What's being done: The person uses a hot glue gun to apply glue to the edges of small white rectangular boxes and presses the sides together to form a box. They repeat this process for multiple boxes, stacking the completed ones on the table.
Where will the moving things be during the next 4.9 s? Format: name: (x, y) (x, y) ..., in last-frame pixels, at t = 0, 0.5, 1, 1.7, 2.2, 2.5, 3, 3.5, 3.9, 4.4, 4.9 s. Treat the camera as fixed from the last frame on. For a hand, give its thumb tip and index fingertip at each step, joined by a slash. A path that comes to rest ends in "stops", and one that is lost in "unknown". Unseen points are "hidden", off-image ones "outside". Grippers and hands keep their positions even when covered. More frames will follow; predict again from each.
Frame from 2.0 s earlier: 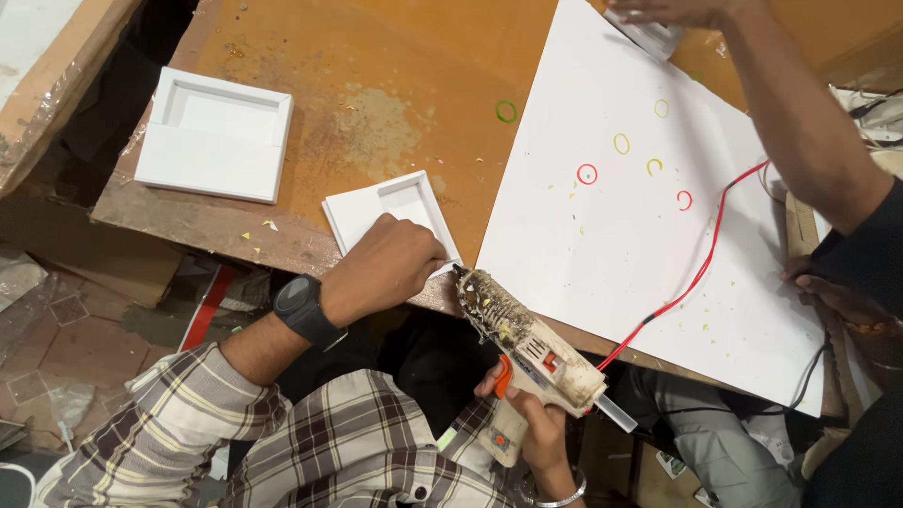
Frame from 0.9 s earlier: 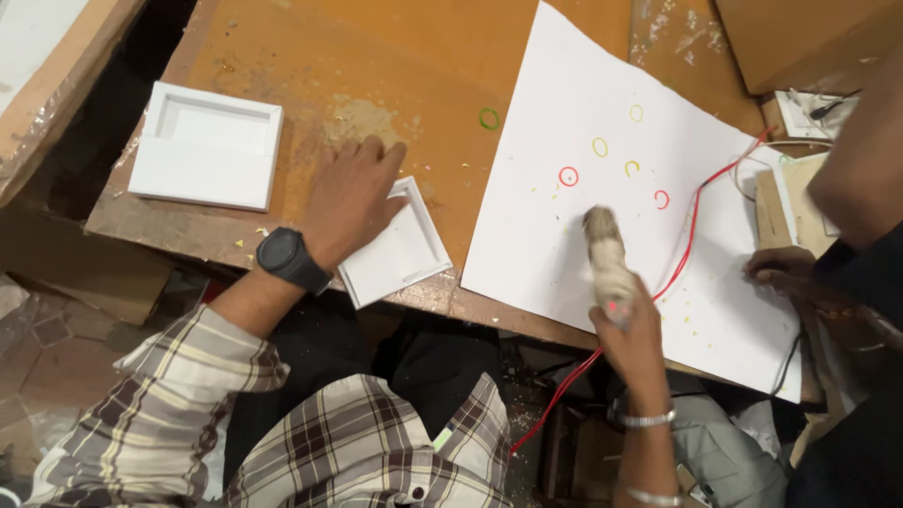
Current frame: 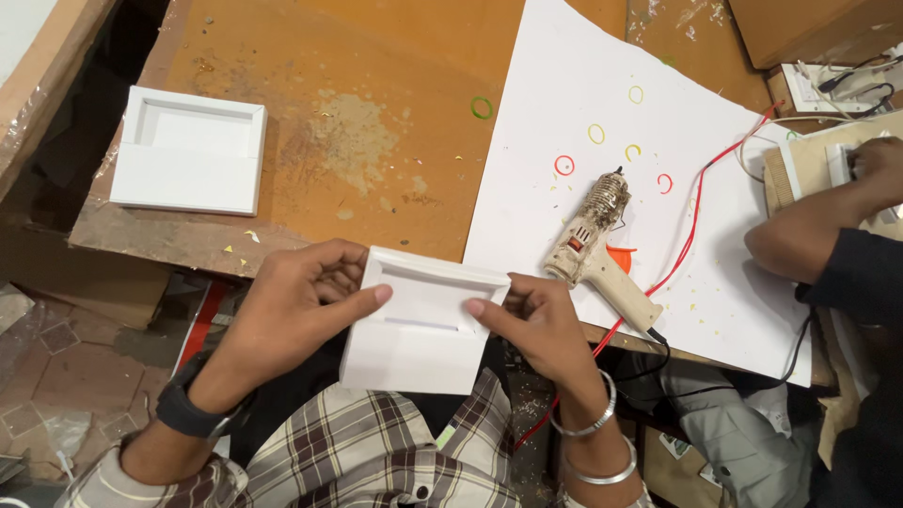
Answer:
small white box: (423, 322) (422, 349) (423, 342) (427, 363) (402, 355) (412, 351) (432, 376) (435, 396) (429, 410) (426, 397) (433, 390)
left hand: (382, 294)/(372, 272) (376, 324)/(366, 304) (379, 324)/(372, 291) (376, 326)/(361, 337) (330, 294)/(355, 301) (352, 318)/(352, 312) (403, 374)/(407, 336) (443, 394)/(437, 360) (421, 382)/(419, 356) (412, 377)/(410, 349) (417, 374)/(417, 339)
right hand: (475, 307)/(478, 306) (493, 309)/(490, 336) (470, 335)/(475, 324) (485, 361)/(478, 326) (559, 299)/(552, 333) (525, 326)/(529, 310) (436, 372)/(466, 336) (451, 388)/(463, 349) (562, 323)/(531, 330) (472, 371)/(486, 343) (490, 361)/(497, 339)

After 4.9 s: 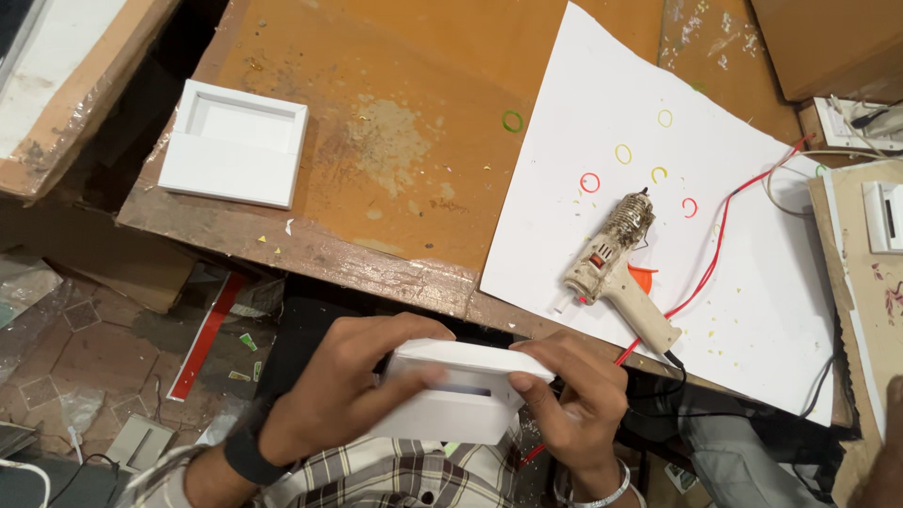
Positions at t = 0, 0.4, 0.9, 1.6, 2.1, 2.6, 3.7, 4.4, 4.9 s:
hot glue gun: (611, 260) (611, 260) (611, 260) (611, 260) (611, 260) (611, 260) (604, 256) (536, 314) (546, 341)
small white box: (454, 389) (447, 391) (435, 407) (434, 369) (452, 333) (459, 315) (409, 231) (411, 244) (411, 244)
left hand: (442, 371)/(444, 337) (456, 367)/(445, 344) (412, 330)/(433, 343) (404, 287)/(424, 303) (409, 310)/(420, 294) (407, 326)/(430, 300) (430, 268)/(408, 248) (451, 233)/(407, 254) (451, 235)/(405, 254)
right hand: (512, 366)/(519, 345) (497, 368)/(509, 347) (533, 340)/(497, 346) (529, 312)/(504, 322) (504, 326)/(503, 315) (510, 326)/(522, 343) (590, 301)/(632, 260) (530, 356)/(508, 335) (536, 380)/(519, 371)

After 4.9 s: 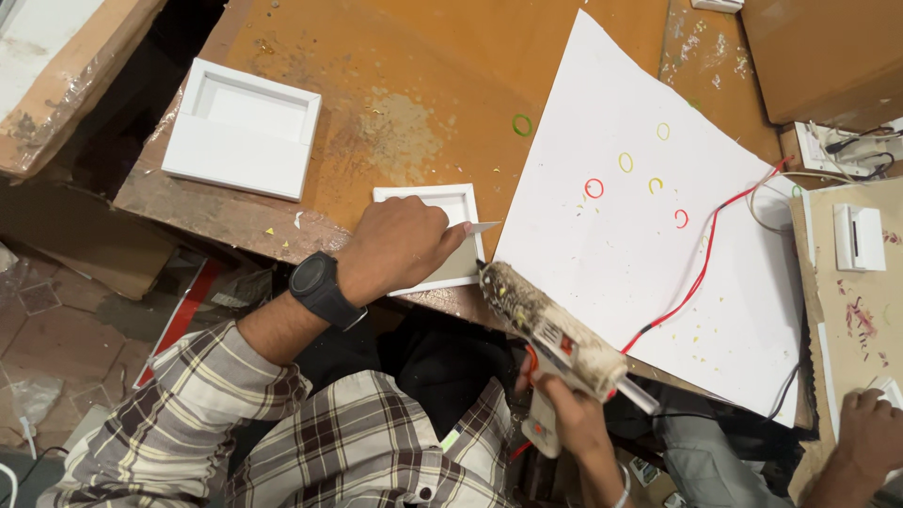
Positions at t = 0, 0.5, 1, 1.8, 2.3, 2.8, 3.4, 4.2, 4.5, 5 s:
hot glue gun: (553, 339) (478, 324) (509, 355) (590, 322) (585, 270) stops
small white box: (427, 238) (434, 241) (435, 239) (428, 232) (424, 236) (414, 242) (414, 238) (251, 124) (246, 120) (262, 122)
left hand: (469, 231)/(421, 248) (459, 230)/(423, 243) (460, 227)/(421, 242) (456, 242)/(413, 255) (408, 291)/(431, 245) (384, 305)/(394, 263) (384, 290)/(365, 263) (168, 129)/(167, 114) (170, 133)/(162, 123) (317, 143)/(232, 47)
right hand: (539, 377)/(522, 367) (471, 364)/(461, 353) (499, 402)/(489, 393) (562, 354)/(557, 324) (560, 314)/(598, 260) (433, 323)/(474, 248) (459, 276)/(473, 251) (460, 309)/(454, 294) (455, 313)/(448, 298) (455, 312)/(447, 300)

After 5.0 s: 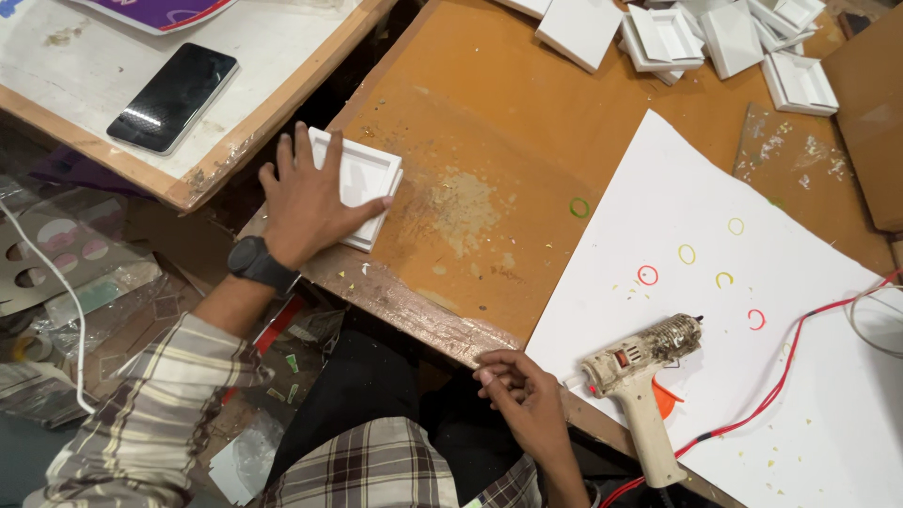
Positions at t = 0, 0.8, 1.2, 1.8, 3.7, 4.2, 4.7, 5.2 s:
small white box: hidden outside outside outside outside (511, 301) (500, 353) (505, 400)
left hand: (386, 206)/(333, 131) (449, 253)/(445, 186) (471, 331)/(479, 287) (519, 378)/(511, 374) outside (442, 334)/(453, 328) (448, 347)/(449, 300) (463, 377)/(466, 333)
right hand: (486, 374)/(481, 361) (481, 368)/(487, 380) (493, 362)/(496, 374) (512, 354)/(518, 365) unknown

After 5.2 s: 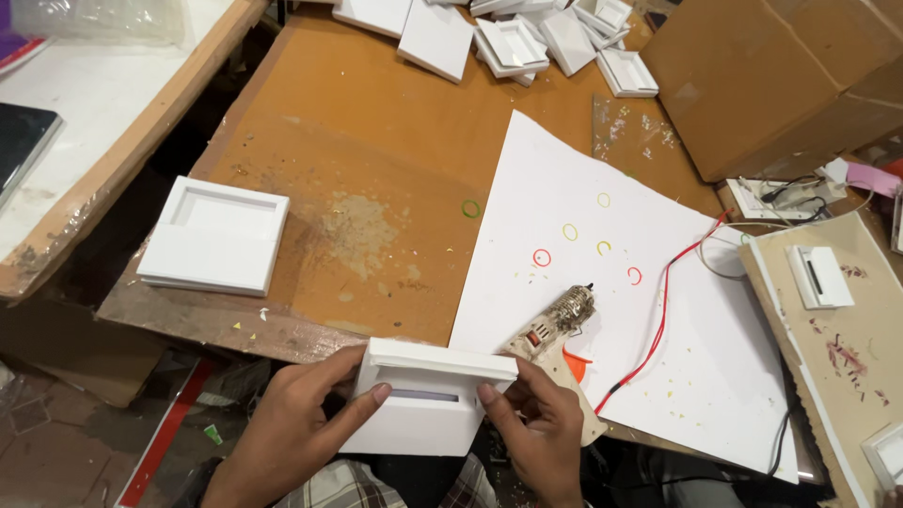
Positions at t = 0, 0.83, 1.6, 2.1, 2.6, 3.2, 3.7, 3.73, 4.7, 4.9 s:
hot glue gun: (546, 336) (546, 336) (546, 336) (546, 336) (546, 336) (534, 400) (513, 395) (513, 395) (510, 396) (520, 397)
small white box: (426, 398) (421, 436) (421, 417) (375, 302) (407, 290) (394, 286) (386, 289) stops
left hand: (387, 389)/(382, 346) (402, 384)/(400, 369) (386, 399)/(393, 332) (420, 315)/(433, 311) (424, 352)/(434, 332) (407, 340)/(410, 335) (404, 338)/(409, 334) (404, 338)/(409, 334) (405, 338)/(408, 336) (392, 350)/(396, 325)
right hand: (482, 386)/(494, 350) (475, 381)/(473, 377) (459, 399)/(468, 357) (508, 411)/(519, 380) (530, 395)/(586, 349) (524, 444)/(504, 408) (506, 435)/(486, 415) (505, 434)/(486, 415) (504, 436)/(482, 416) (515, 437)/(492, 414)

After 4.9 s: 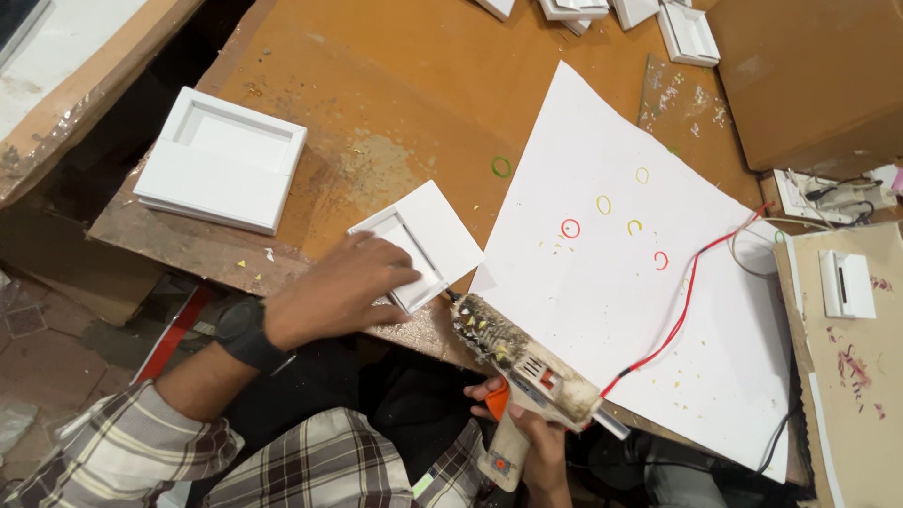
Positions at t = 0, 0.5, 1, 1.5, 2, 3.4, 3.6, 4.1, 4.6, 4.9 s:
hot glue gun: (526, 370) (587, 380) (527, 379) (521, 380) (473, 398) (514, 384) (515, 383) (486, 397) (609, 362) (601, 315)
small white box: (415, 247) (400, 252) (403, 255) (403, 254) (403, 255) (380, 269) (382, 268) (382, 269) (392, 275) (387, 279)
left hand: (405, 309)/(410, 284) (437, 299)/(423, 297) (433, 289)/(426, 293) (435, 288)/(429, 291) (436, 288)/(429, 289) (422, 298)/(417, 301) (423, 297)/(418, 300) (423, 296)/(416, 303) (412, 241)/(417, 211) (401, 223)/(387, 210)
right hand: (519, 410)/(496, 384) (563, 403)/(552, 382) (511, 414)/(495, 391) (506, 412)/(489, 395) (464, 438)/(449, 421) (498, 426)/(481, 403) (498, 425)/(479, 403) (476, 439)/(457, 420) (582, 393)/(593, 364) (568, 354)/(588, 319)

